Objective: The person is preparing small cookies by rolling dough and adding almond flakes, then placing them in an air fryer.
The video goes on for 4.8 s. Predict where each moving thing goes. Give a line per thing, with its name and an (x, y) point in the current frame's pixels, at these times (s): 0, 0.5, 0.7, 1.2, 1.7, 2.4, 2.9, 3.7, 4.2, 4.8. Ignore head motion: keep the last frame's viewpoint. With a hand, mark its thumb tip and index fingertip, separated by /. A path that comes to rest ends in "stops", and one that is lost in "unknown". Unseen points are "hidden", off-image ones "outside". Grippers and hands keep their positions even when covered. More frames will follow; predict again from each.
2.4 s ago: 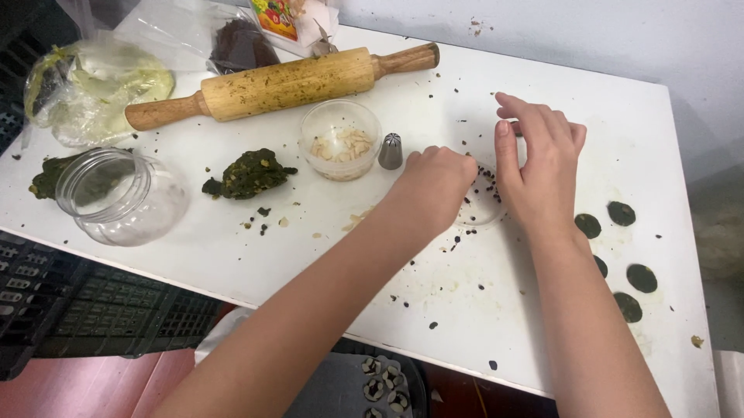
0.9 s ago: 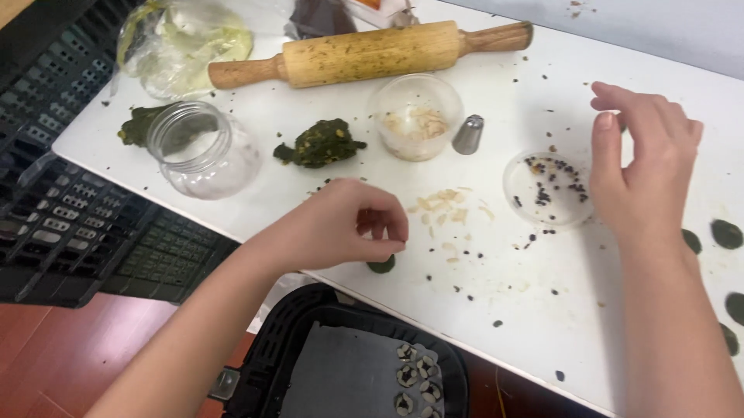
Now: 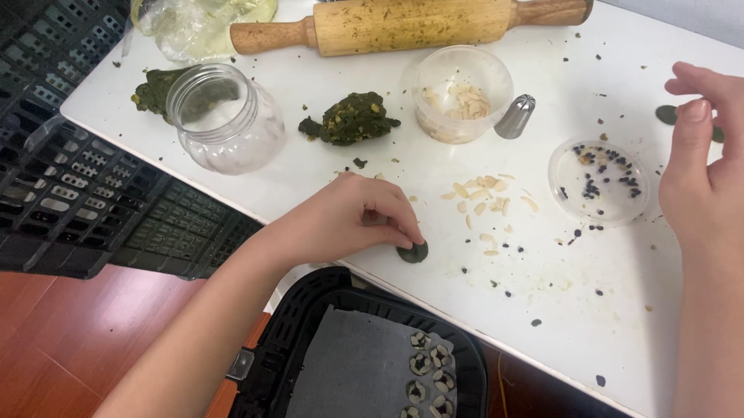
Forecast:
left hand: (402, 247)/(416, 242) (403, 240)/(416, 237) (412, 245)/(424, 229) (421, 258)/(420, 240) (502, 203)/(500, 172) (488, 176)/(487, 172) (473, 194)/(475, 184) (397, 251)/(399, 241) (393, 244)/(407, 232) (397, 243)/(406, 233)
right hand: (691, 102)/(680, 84) (685, 104)/(680, 84) (689, 107)/(679, 91) (683, 107)/(675, 87) (674, 107)/(658, 91) (604, 135)/(588, 131) (508, 201)/(515, 187) (445, 272)/(437, 254) (471, 243)/(460, 228) (493, 229)/(478, 218)

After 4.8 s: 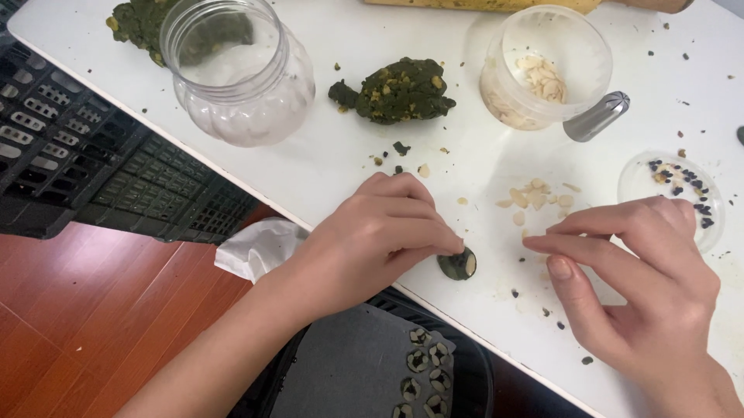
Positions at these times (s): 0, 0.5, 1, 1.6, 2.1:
left hand: (443, 259)/(456, 249) (453, 259)/(460, 249) (465, 243)/(471, 240) (466, 257)/(464, 258) (458, 253)/(468, 247)
right hand: (556, 255)/(541, 241) (550, 254)/(540, 240) (568, 248)/(553, 233) (590, 239)/(579, 234) (529, 223)/(517, 193)

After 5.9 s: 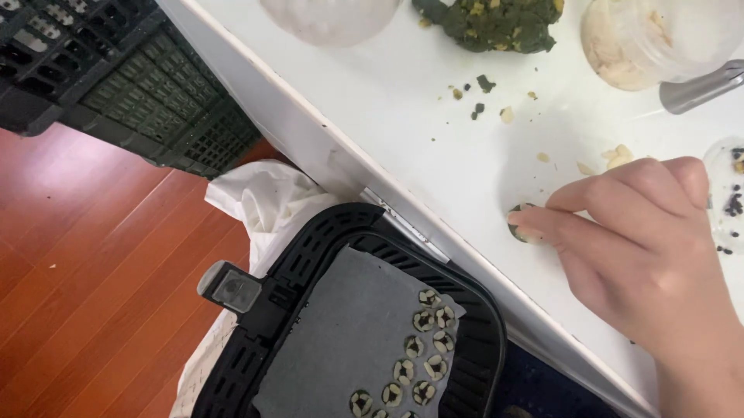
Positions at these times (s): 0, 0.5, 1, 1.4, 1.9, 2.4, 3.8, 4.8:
green dough disc (cookie): (524, 222) (524, 222) (543, 210) (546, 211) (588, 265) (464, 403) (390, 354) hidden
right hand: (547, 230)/(525, 218) (546, 232)/(557, 178) (534, 237)/(551, 197) (536, 234)/(551, 200) (570, 289)/(576, 243) outside/(467, 383) outside/(539, 411) outside

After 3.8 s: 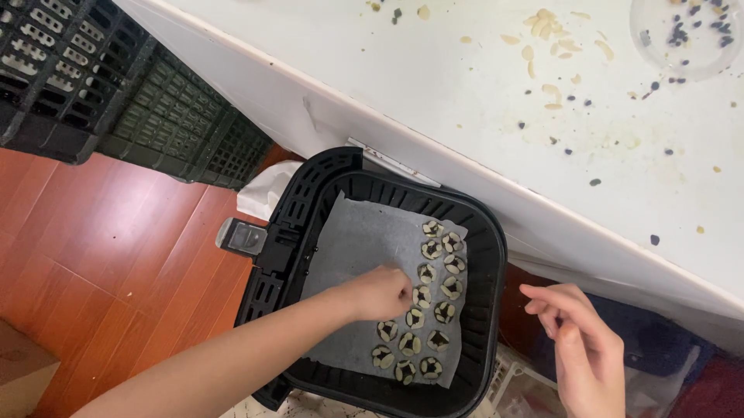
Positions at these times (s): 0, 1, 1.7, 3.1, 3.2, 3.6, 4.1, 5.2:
green dough disc (cookie): (405, 293) hidden (395, 297) (395, 307) (395, 307) (396, 306) hidden (404, 306)
left hand: (408, 300)/(399, 304) (384, 303)/(405, 295) (376, 303)/(403, 289) (376, 305)/(406, 301) (378, 303)/(405, 300) (387, 320)/(408, 299) (405, 317)/(422, 285) (402, 296)/(414, 263)
right hand: (563, 321)/(529, 290) (573, 331)/(535, 297) (571, 330)/(535, 298) (574, 330)/(539, 298) (573, 330)/(538, 301) (566, 325)/(533, 296) (666, 335)/(638, 298) outside

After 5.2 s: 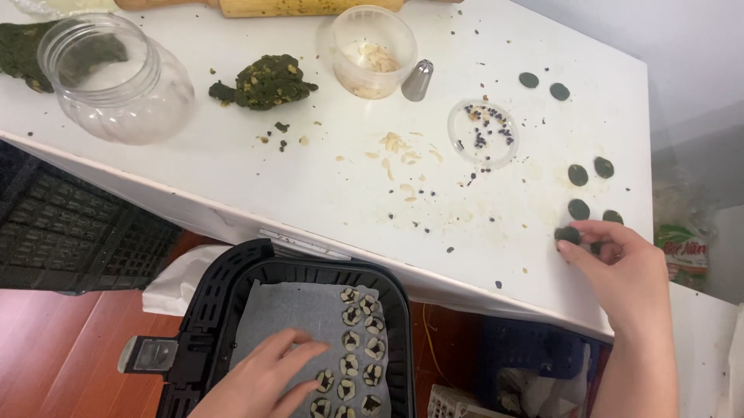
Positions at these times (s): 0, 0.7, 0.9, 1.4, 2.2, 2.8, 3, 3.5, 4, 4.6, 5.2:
green dough disc (cookie): (567, 237) (389, 204) (343, 207) (338, 207) (350, 213) stops
left hand: (314, 382)/(323, 344) (311, 384)/(319, 349) (306, 384)/(316, 348) (295, 287)/(295, 264) (331, 240)/(332, 212) (335, 90)/(374, 62) (333, 61)/(356, 50) (180, 60)/(129, 106) (148, 48)/(124, 128) (354, 255)/(356, 224) (351, 267)/(360, 221)
right hand: (561, 251)/(573, 230) (383, 212)/(386, 190) (357, 222)/(351, 200) (367, 231)/(351, 212) (415, 169)/(404, 156) (505, 114)/(507, 106) (530, 95)/(528, 96) (520, 105)/(514, 106) (533, 91)/(525, 106) (537, 94)/(527, 108) (489, 167)/(489, 147)

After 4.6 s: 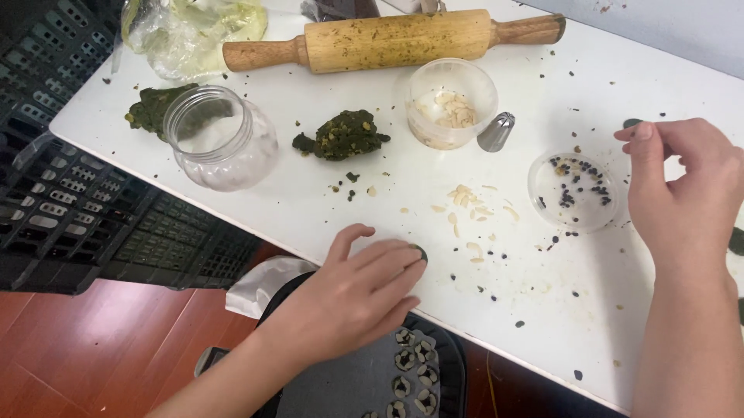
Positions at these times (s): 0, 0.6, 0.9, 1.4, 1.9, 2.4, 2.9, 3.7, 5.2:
clear plastic tub of almond flakes: (451, 104) (451, 104) (451, 104) (451, 104) (451, 104) (451, 104) (451, 104) (451, 104) (475, 73)
left hand: (412, 300)/(416, 269) (408, 312)/(420, 267) (392, 229)/(408, 199) (390, 196)/(395, 169) (387, 201)/(378, 193) (373, 216)/(364, 203) (394, 246)/(376, 212) (395, 193)/(390, 168) (427, 100)/(436, 46)
right hand: (647, 128)/(632, 142) (578, 207)/(578, 183) (571, 207)/(570, 184) (576, 192)/(575, 172) (419, 249)/(411, 237) (423, 250)/(406, 240) (428, 241)/(418, 230) (540, 137)/(535, 124) (517, 160)/(530, 110)

